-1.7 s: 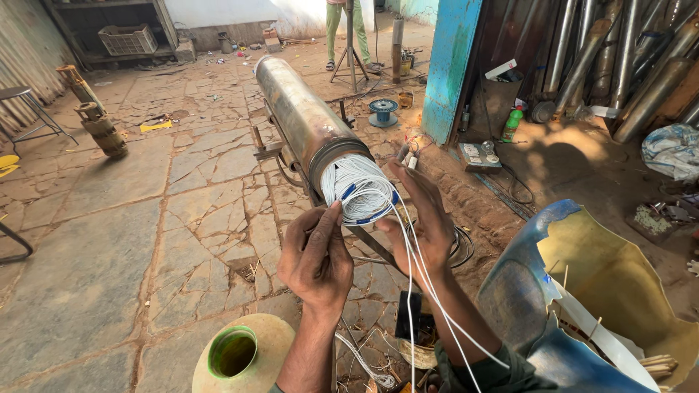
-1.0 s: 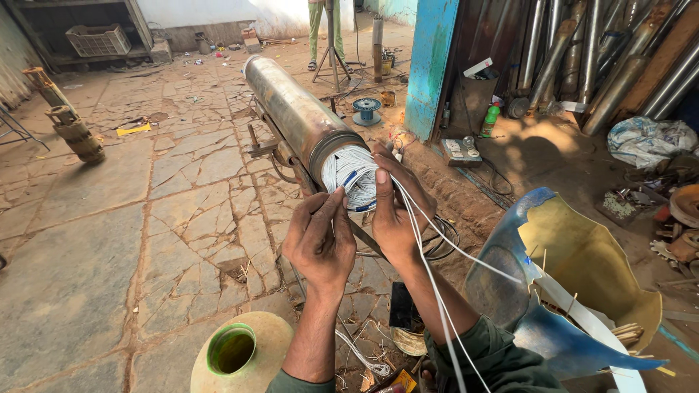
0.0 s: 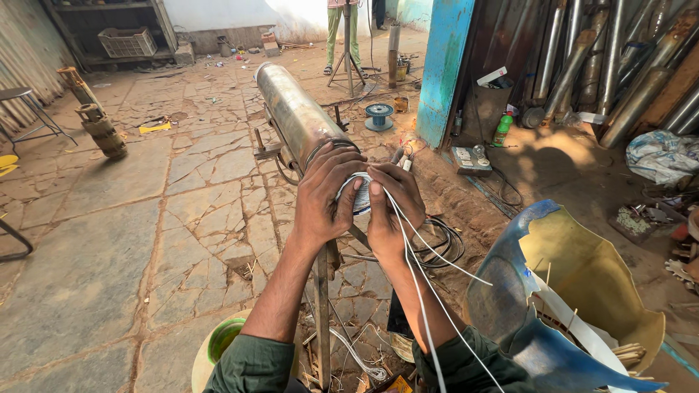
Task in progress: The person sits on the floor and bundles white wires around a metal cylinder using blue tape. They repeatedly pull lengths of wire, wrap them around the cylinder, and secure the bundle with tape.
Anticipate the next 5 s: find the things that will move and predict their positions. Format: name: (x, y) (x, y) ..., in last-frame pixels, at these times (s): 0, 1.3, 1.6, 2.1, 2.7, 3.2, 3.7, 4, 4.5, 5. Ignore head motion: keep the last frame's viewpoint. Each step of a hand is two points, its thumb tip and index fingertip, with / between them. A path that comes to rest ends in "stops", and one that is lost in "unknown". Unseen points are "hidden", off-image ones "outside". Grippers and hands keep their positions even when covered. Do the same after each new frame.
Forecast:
white wire bundle with loose leads: (360, 191) (380, 193) (375, 200) (346, 204) (337, 204) (342, 202) (347, 203) (352, 203) (356, 199) (382, 186)
left hand: (359, 180)/(362, 163) (372, 178)/(378, 165) (365, 184)/(374, 173) (335, 191)/(340, 183) (325, 190)/(332, 185) (330, 186)/(337, 181) (339, 187)/(346, 181) (343, 187)/(350, 178) (347, 186)/(352, 175) (367, 180)/(375, 162)
right hand: (375, 184)/(373, 171) (393, 202)/(399, 189) (378, 209)/(386, 200) (369, 238)/(378, 207) (372, 242)/(371, 222) (367, 245)/(357, 231) (383, 233)/(361, 253) (375, 244)/(363, 263) (400, 256)/(394, 214) (429, 228)/(426, 226)

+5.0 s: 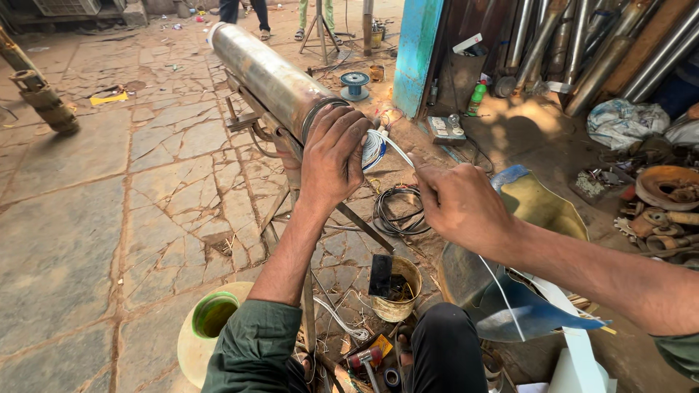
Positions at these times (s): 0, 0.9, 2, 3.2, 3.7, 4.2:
white wire bundle with loose leads: (375, 145) (377, 141) (372, 153) (352, 150) stops
left hand: (360, 139)/(368, 121) (364, 131)/(369, 114) (367, 147)/(375, 129) (345, 181)/(335, 172) (336, 174)/(330, 165) (336, 173)/(333, 163)
right hand: (420, 183)/(416, 183) (429, 199)/(428, 188) (374, 157)/(392, 131) (372, 142)/(358, 123) (362, 169)/(359, 136) (380, 147)/(360, 134)

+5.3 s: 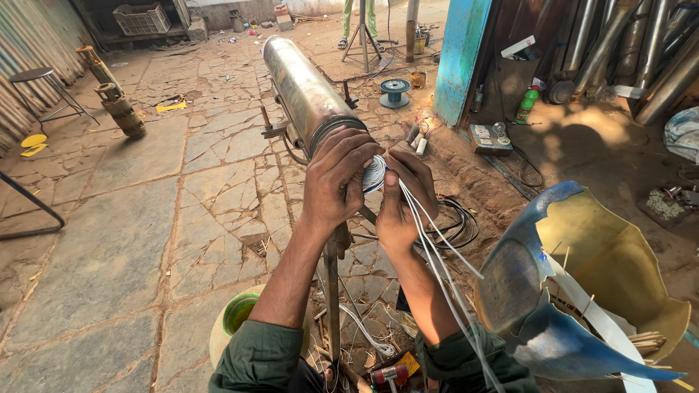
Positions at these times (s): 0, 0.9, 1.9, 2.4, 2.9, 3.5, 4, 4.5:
white wire bundle with loose leads: (375, 174) (325, 170) (308, 176) (309, 177) (316, 177) (327, 179) (347, 175) (355, 178)
left hand: (366, 161)/(375, 145) (323, 166)/(320, 161) (296, 171)/(279, 159) (299, 174)/(277, 153) (309, 174)/(306, 153) (321, 168)/(329, 156) (346, 161)/(349, 152) (356, 166)/(363, 153)
right hand: (388, 173)/(388, 156) (333, 199)/(335, 184) (334, 200)/(347, 160) (336, 200)/(350, 159) (340, 201)/(355, 161) (339, 203)/(349, 173) (356, 195)/(359, 187) (368, 193)/(369, 184)

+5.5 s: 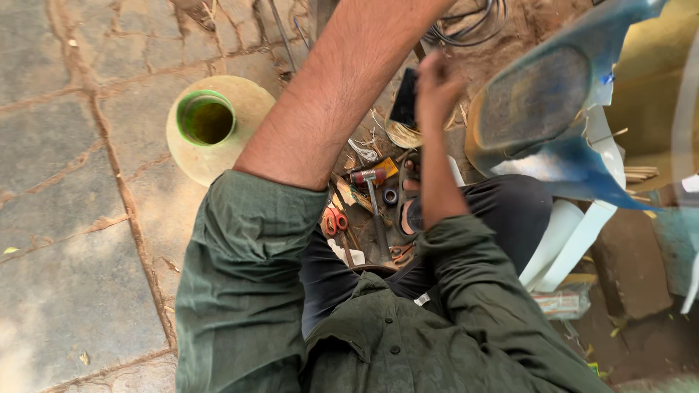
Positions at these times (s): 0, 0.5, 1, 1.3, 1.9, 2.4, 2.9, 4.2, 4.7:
roll of blue tape: (390, 196) (390, 160) (391, 121) (422, 113) (412, 120) (413, 127) (401, 147) (402, 144) (382, 134)
right hand: (428, 60)/(433, 66) (378, 201)/(389, 203) (391, 131)/(394, 119) (432, 123)/(439, 97) (407, 146)/(428, 96) (428, 127)/(430, 118) (423, 149)/(420, 138) (406, 134)/(410, 128) (391, 133)/(383, 146)

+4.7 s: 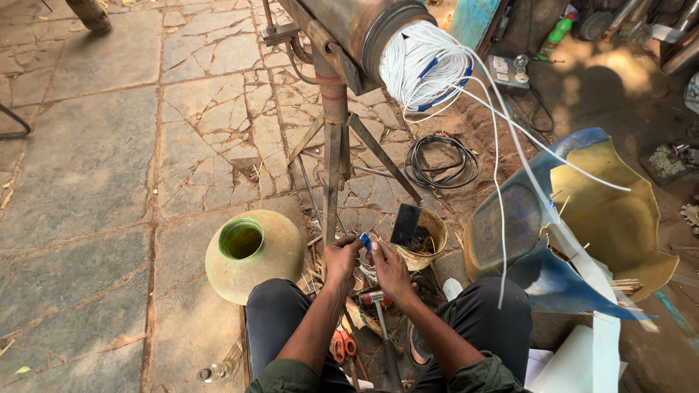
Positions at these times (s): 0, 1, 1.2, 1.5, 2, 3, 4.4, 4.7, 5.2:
white wire bundle with loose leads: (428, 68) (428, 68) (428, 68) (428, 68) (428, 68) (452, 72) (467, 68) stops
strip of blue tape: hidden (369, 221) (377, 223) (404, 201) (531, 93) (509, 13) (499, 38) (499, 36) (491, 43)
left hand: (361, 239)/(360, 236) (372, 231)/(371, 228) (373, 246)/(372, 232) (376, 251)/(380, 238) (405, 114)/(392, 99) (429, 75)/(445, 32) (464, 66)/(479, 30) (455, 61)/(479, 31) (440, 69)/(475, 31)
right hand: (372, 242)/(370, 254) (391, 192)/(386, 189) (382, 237)/(379, 222) (386, 245)/(387, 240) (486, 177)/(548, 93) (480, 59)/outside (481, 68)/(510, 21) (482, 63)/(511, 18) (490, 53)/(503, 26)

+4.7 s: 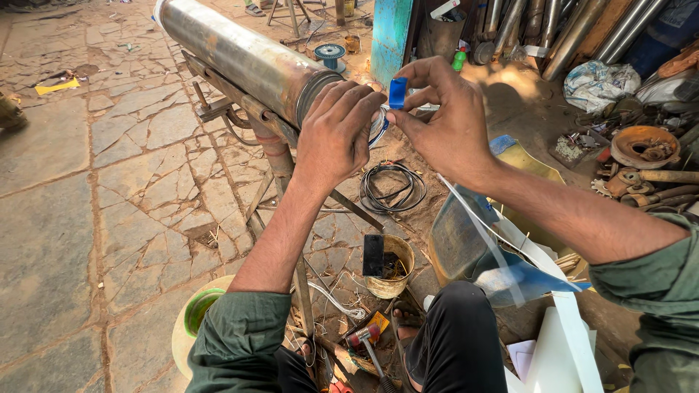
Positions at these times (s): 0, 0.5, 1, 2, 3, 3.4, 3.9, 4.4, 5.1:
strip of blue tape: (398, 93) (393, 99) (397, 96) (390, 116) (401, 94) (401, 95) (398, 95) (395, 98) (396, 93)
right hand: (391, 115)/(402, 80) (394, 107)/(398, 86) (390, 112)/(405, 80) (396, 123)/(404, 104) (400, 100)/(399, 102) (400, 101)/(398, 108) (390, 117)/(399, 112) (396, 113)/(401, 104) (394, 115)/(412, 99)

